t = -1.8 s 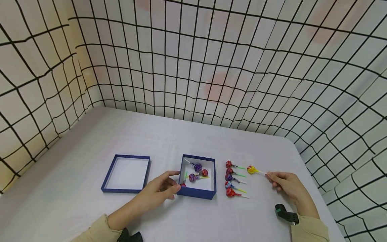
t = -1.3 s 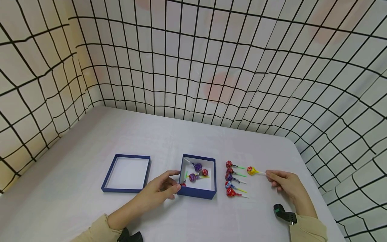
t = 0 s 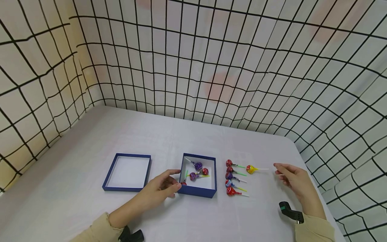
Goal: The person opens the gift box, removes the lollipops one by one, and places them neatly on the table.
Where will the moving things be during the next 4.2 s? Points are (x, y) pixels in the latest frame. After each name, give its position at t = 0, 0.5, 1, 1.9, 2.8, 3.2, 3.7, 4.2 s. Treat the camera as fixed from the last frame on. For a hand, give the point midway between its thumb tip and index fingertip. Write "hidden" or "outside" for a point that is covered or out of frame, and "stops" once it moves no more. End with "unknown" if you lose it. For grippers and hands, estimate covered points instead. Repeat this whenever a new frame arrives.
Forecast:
right hand: (275, 165) (260, 153) (225, 153) (191, 163) (189, 165) (189, 168) stops

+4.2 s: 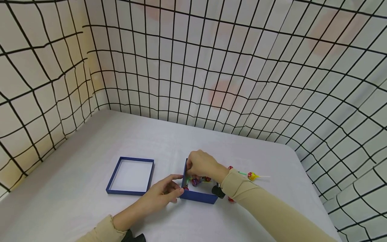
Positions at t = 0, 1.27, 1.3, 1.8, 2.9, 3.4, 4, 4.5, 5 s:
dark purple lollipop with white stick: hidden (199, 174) (197, 173) (199, 164) (252, 171) (257, 181) (256, 185) stops
right hand: (190, 174) (197, 166) (198, 165) (211, 160) (269, 170) (273, 181) (272, 185) stops

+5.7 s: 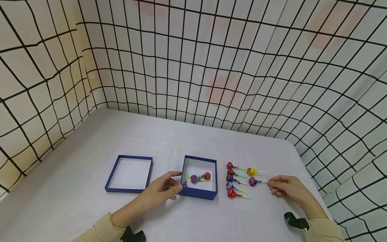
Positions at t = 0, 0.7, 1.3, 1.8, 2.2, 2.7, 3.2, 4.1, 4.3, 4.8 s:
right hand: (269, 181) (269, 182) (273, 177) (259, 169) (235, 168) (215, 169) (205, 174) (198, 179) (202, 180) (202, 181)

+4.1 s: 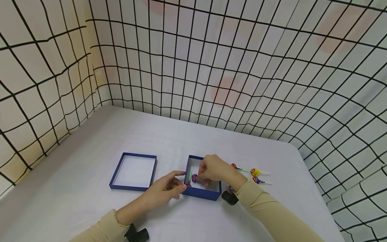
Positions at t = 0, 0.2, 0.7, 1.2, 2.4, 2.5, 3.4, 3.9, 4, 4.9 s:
purple lollipop with yellow stick: (196, 178) (197, 178) (197, 179) (196, 177) (209, 161) (213, 161) (245, 167) (258, 181) (259, 183) (257, 188)
right hand: (202, 179) (206, 181) (206, 182) (204, 180) (218, 166) (221, 165) (252, 172) (267, 184) (267, 187) (265, 190)

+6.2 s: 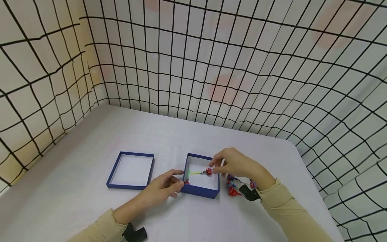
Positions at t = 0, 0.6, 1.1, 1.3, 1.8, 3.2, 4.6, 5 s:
dark red lollipop with green stick: (187, 182) (187, 182) (187, 182) (187, 182) (187, 182) (199, 177) (257, 190) (258, 193)
right hand: (214, 170) (195, 174) (194, 174) (193, 174) (193, 171) (215, 170) (278, 188) (278, 191)

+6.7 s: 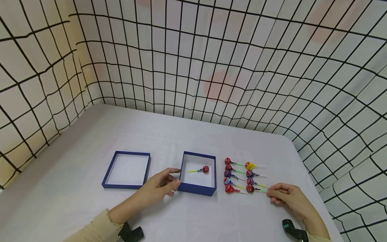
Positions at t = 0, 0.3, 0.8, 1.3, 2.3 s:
right hand: (269, 190) (270, 190) (271, 191) (272, 191) (242, 166)

